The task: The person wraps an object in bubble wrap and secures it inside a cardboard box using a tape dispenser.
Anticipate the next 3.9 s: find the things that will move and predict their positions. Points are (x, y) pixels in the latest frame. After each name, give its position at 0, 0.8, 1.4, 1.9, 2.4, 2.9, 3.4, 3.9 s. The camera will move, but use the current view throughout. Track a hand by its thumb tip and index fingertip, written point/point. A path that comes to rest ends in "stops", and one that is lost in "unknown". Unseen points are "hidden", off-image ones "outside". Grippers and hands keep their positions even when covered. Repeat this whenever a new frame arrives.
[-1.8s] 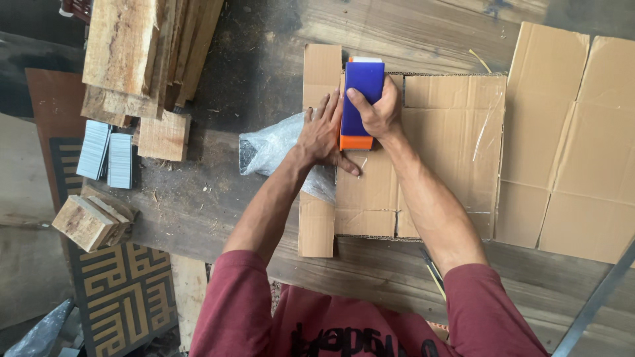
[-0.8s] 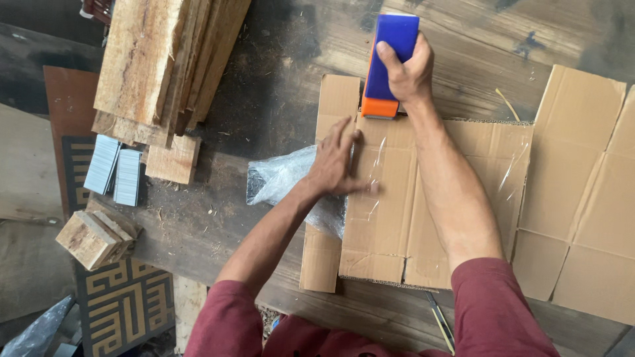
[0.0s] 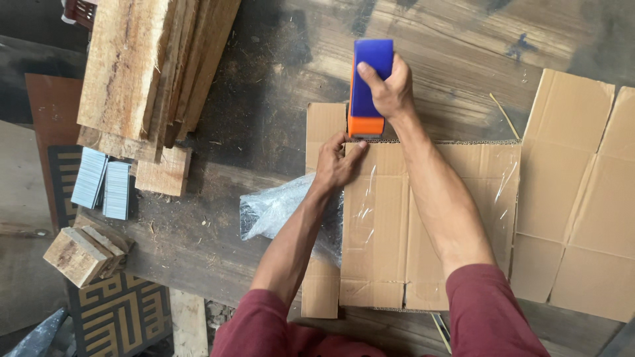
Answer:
blue and orange tape dispenser: (370, 87) (389, 57) (510, 199) (488, 273) (503, 295) (548, 328) (549, 333) (547, 328)
bubble-wrapped object: (281, 210) (281, 210) (301, 219) (296, 222) stops
left hand: (364, 142)/(360, 145) (358, 135)/(354, 132) (407, 197)/(386, 154) (444, 294)/(445, 263) (471, 319)/(470, 305) outside/(518, 354) (499, 348)/(505, 352) (495, 342)/(501, 346)
right hand: (361, 65)/(371, 65) (351, 85)/(387, 70) (503, 180)/(517, 180) (484, 248)/(489, 246) (528, 284)/(520, 291) (588, 302)/(564, 297) (606, 324)/(576, 313) (608, 320)/(572, 297)

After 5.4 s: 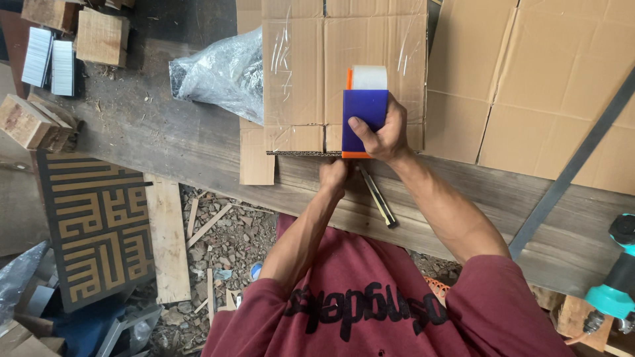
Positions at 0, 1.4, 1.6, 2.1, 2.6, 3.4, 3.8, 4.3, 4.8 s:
blue and orange tape dispenser: (364, 112) (364, 96) (360, 96) (354, 49) outside outside outside outside outside
taped cardboard box: (343, 71) (344, 74) (344, 74) (346, 73) (347, 73) (349, 80) (350, 84) (351, 92) (349, 87)
left hand: (349, 158)/(348, 158) (334, 139)/(335, 116) (333, 140)/(334, 117) (336, 134)/(337, 116) (367, 138)/(334, 125) (363, 96)/(328, 9) (363, 74)/(330, 29) (348, 54)/(348, 19) (360, 80)/(348, 8)
right hand: (351, 116)/(363, 108) (353, 83)/(362, 82) (347, 80)/(358, 80) (344, 29)/(350, 19) outside outside outside outside outside

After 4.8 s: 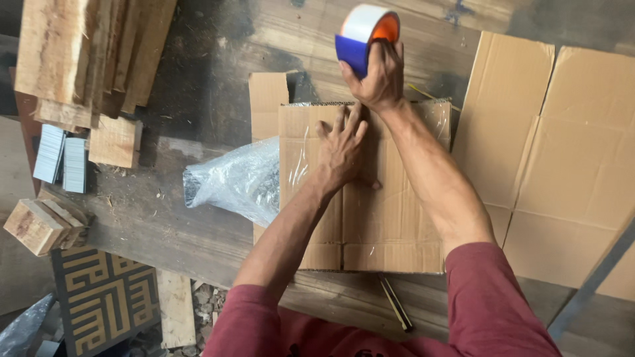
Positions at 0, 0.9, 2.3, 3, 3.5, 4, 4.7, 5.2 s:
blue and orange tape dispenser: (365, 42) (396, 172) (391, 187) (471, 231) (462, 220) (469, 227) stops
taped cardboard box: (363, 186) (362, 188) (364, 197) (361, 195) (360, 199) (353, 195) (350, 197) (355, 188)
bubble-wrapped object: (237, 179) (237, 179) (237, 179) (237, 179) (235, 182) (228, 174) (228, 171) (240, 155)
left hand: (375, 191)/(364, 119) (374, 225)/(366, 189) (369, 248)/(354, 212) (319, 254)/(278, 225) (310, 250)/(276, 221) (291, 228)/(277, 221) (268, 204)/(246, 198) (222, 172)/(181, 154)
right hand: (342, 63)/(364, 53) (372, 203)/(387, 187) (370, 226)/(377, 215) (449, 261)/(473, 246) (445, 239)/(458, 227) (390, 230)/(430, 208) (382, 239)/(424, 217) (332, 267)/(347, 226)

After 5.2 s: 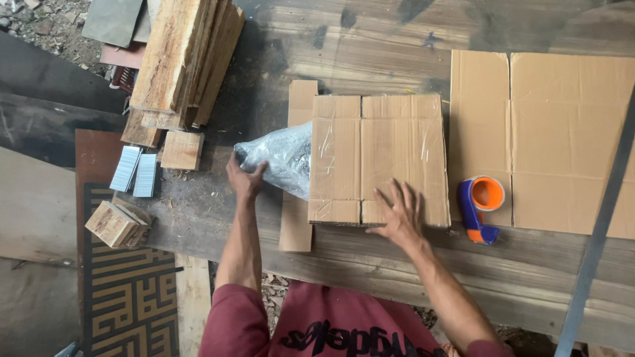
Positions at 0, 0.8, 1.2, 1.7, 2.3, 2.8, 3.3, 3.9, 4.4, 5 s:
taped cardboard box: (378, 160) (379, 112) (377, 106) (378, 94) (372, 91) (368, 87) stops
bubble-wrapped object: (277, 159) (297, 155) (312, 165) (348, 184) (345, 186) (356, 182) stops
yellow and black utility knife: (424, 260) (424, 260) (424, 260) (424, 260) (424, 260) (424, 260) hidden hidden hidden (421, 273)
left hand: (268, 163)/(235, 153) (276, 187)/(263, 150) (296, 198)/(278, 180) (333, 210)/(323, 197) (317, 195)/(299, 156) (336, 198)/(315, 167) (333, 197)/(326, 165) (336, 199)/(322, 164) (336, 201)/(325, 183) (358, 222)/(339, 216)
right hand: (368, 232)/(376, 192) (338, 207)/(356, 172) (370, 192)/(371, 163) (377, 183)/(392, 158) (359, 211)/(382, 167) (377, 203)/(391, 161) (373, 205)/(385, 167) (374, 205)/(384, 174) (393, 227)/(404, 206) (408, 247)/(410, 241)

